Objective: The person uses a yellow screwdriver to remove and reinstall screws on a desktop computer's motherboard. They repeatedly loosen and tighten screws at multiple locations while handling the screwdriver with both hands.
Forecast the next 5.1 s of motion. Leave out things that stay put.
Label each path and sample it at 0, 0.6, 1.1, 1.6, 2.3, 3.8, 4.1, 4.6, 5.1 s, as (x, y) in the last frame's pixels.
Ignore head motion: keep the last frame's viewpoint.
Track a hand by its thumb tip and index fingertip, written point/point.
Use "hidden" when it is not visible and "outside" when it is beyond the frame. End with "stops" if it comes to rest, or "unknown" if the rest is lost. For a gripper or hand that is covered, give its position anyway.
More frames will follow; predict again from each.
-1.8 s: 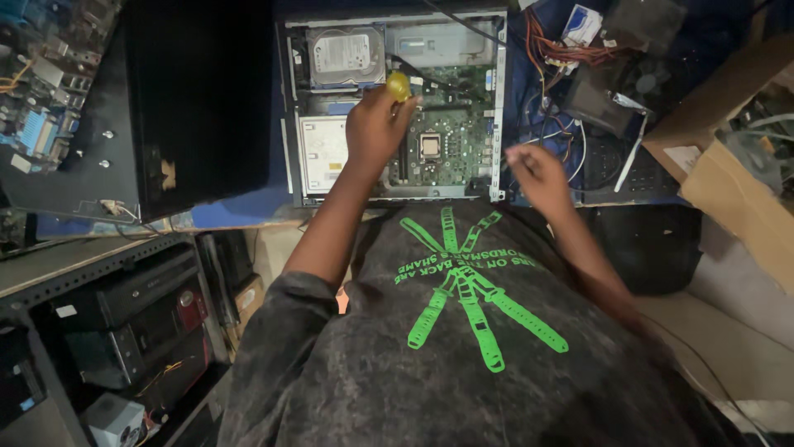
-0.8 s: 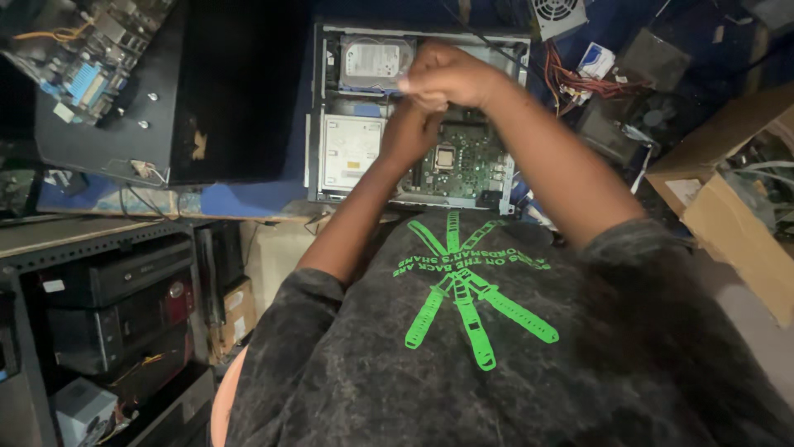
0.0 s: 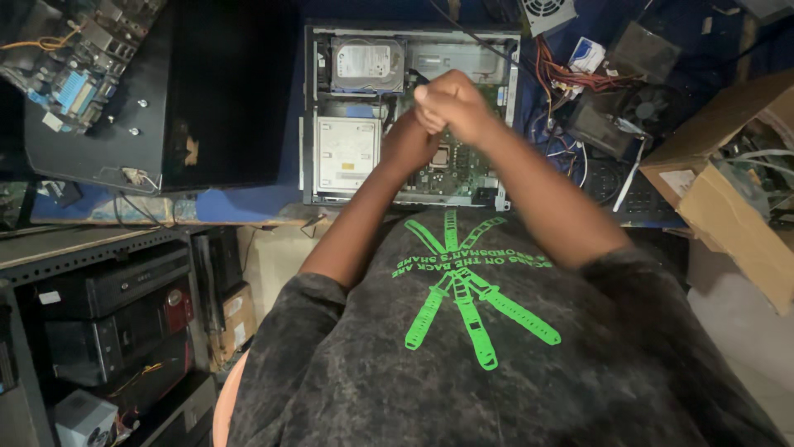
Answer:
yellow screwdriver: hidden hidden hidden hidden (427, 102) (396, 114) (362, 166) (326, 225) (324, 224)
left hand: (439, 126)/(441, 113) (429, 121)/(439, 99) (432, 118)/(434, 97) (432, 119)/(432, 98) (426, 119)/(430, 100) (420, 103)/(408, 112) (399, 138)/(384, 161) (352, 191)/(344, 213) (353, 191)/(344, 213)
right hand: (422, 90)/(446, 121) (424, 62)/(436, 104) (416, 72)/(423, 96) (396, 100)/(417, 112) (442, 73)/(420, 88) (462, 149)/(459, 149) (441, 145)/(442, 134) (429, 120)/(432, 119) (426, 121)/(432, 120)

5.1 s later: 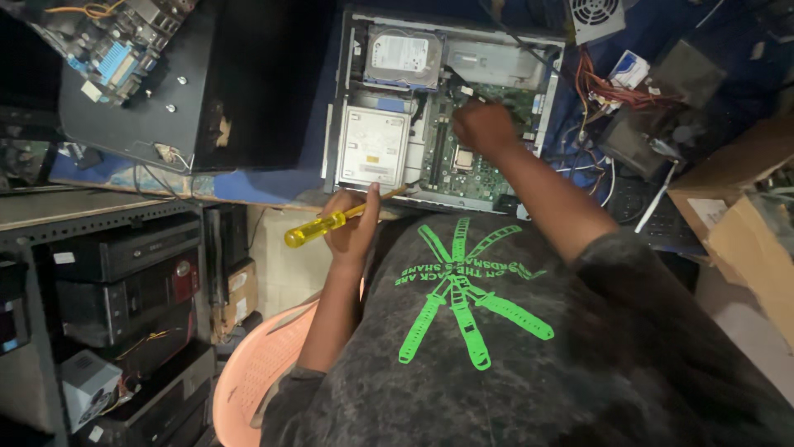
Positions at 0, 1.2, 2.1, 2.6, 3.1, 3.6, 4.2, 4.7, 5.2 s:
yellow screwdriver: (344, 216) (322, 251) (361, 173) (366, 153) (407, 143) (462, 118) (437, 72) (461, 95) (477, 90)
left hand: (376, 187)/(364, 207) (348, 223)/(340, 223) (391, 161)/(385, 158) (397, 146)/(390, 145) (439, 140)/(432, 135) (490, 117)/(487, 114) (477, 60)/(475, 61) (496, 95)/(490, 93) (514, 94)/(507, 89)

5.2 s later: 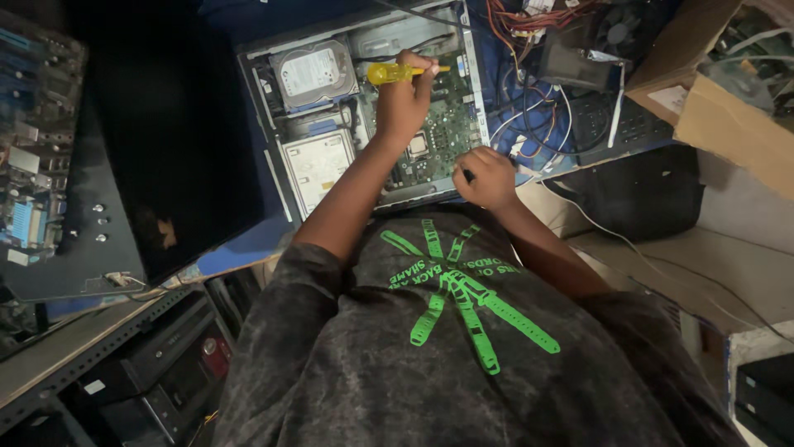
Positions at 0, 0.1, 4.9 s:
yellow screwdriver: (402, 72) (402, 72) outside
left hand: (439, 62)/(430, 59) (439, 62)/(430, 60) outside

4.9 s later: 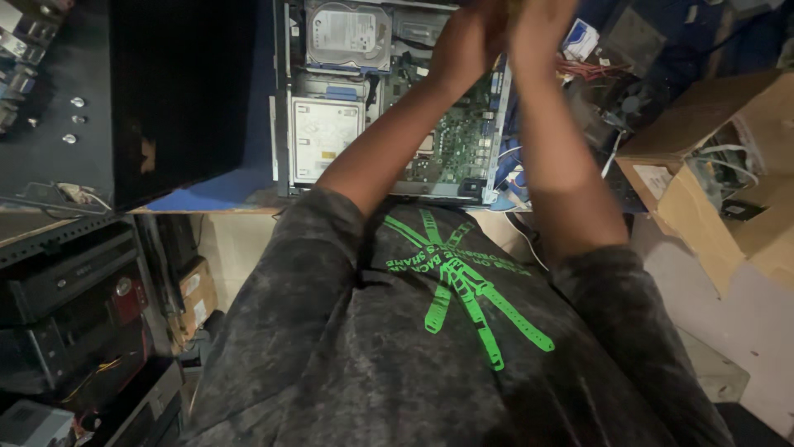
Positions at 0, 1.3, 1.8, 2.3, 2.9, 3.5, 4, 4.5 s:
yellow screwdriver: (512, 12) hidden (456, 44) (338, 124) (278, 170) (245, 245) (256, 240) (301, 205)
small silver screw: hidden hidden hidden hidden (401, 150) hidden hidden (91, 158)
left hand: (528, 22)/outside (512, 47)/(531, 10) (481, 54)/(486, 44) (377, 128)/(370, 123) (315, 165)/(302, 160) (274, 226)/(260, 228) (283, 221)/(270, 222) (339, 191)/(329, 188)

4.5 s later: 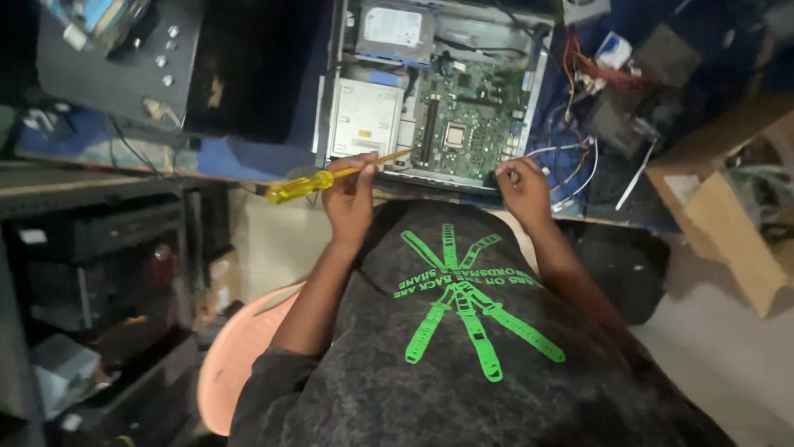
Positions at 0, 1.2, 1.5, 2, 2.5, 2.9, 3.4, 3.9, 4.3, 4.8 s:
yellow screwdriver: (333, 176) (416, 83) (417, 57) (422, 54) (428, 55) (430, 54) (464, 15) (466, 17) (468, 19) (460, 37)
left hand: (369, 169)/(360, 164) (436, 79)/(441, 78) (437, 64)/(441, 61) (443, 61)/(446, 54) (450, 61)/(451, 57) (449, 60)/(451, 55) (469, 32)/(471, 23) (467, 38)/(462, 27) (472, 24)/(469, 17) (478, 38)/(472, 13)
right hand: (498, 171)/(499, 167) (487, 193)/(484, 175) (486, 193)/(483, 175) (486, 193)/(484, 175) (487, 193)/(484, 176) (486, 193)/(483, 175) (498, 73)/(511, 53) outside/(464, 2) outside outside

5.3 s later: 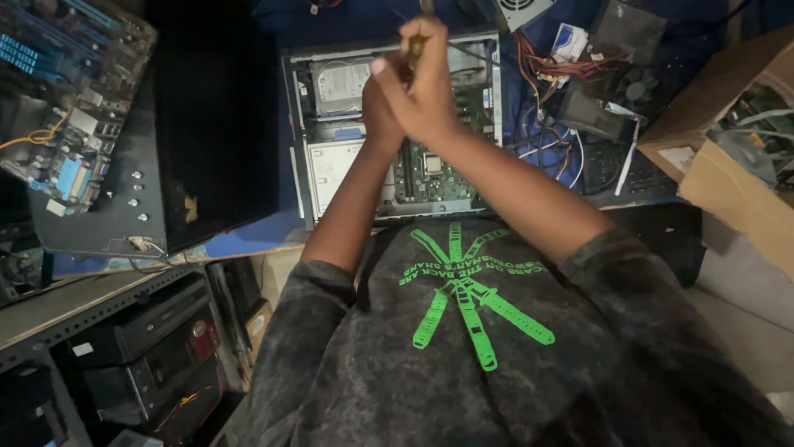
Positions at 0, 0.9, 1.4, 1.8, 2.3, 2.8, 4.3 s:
yellow screwdriver: (416, 52) (413, 64) (411, 70) (399, 68) (387, 66) (371, 80) (314, 273)
left hand: (418, 72)/(413, 56) (414, 74)/(414, 61) (418, 72)/(416, 53) (414, 79)/(408, 67) (416, 71)/(391, 65) (404, 69)/(382, 76) (345, 238)/(334, 258)
right hand: (382, 58)/(403, 43) (383, 26)/(394, 55) (383, 8)/(406, 57) (359, 50)/(381, 67) (440, 57)/(442, 57) (490, 156)/(486, 154) (380, 142)/(384, 140)

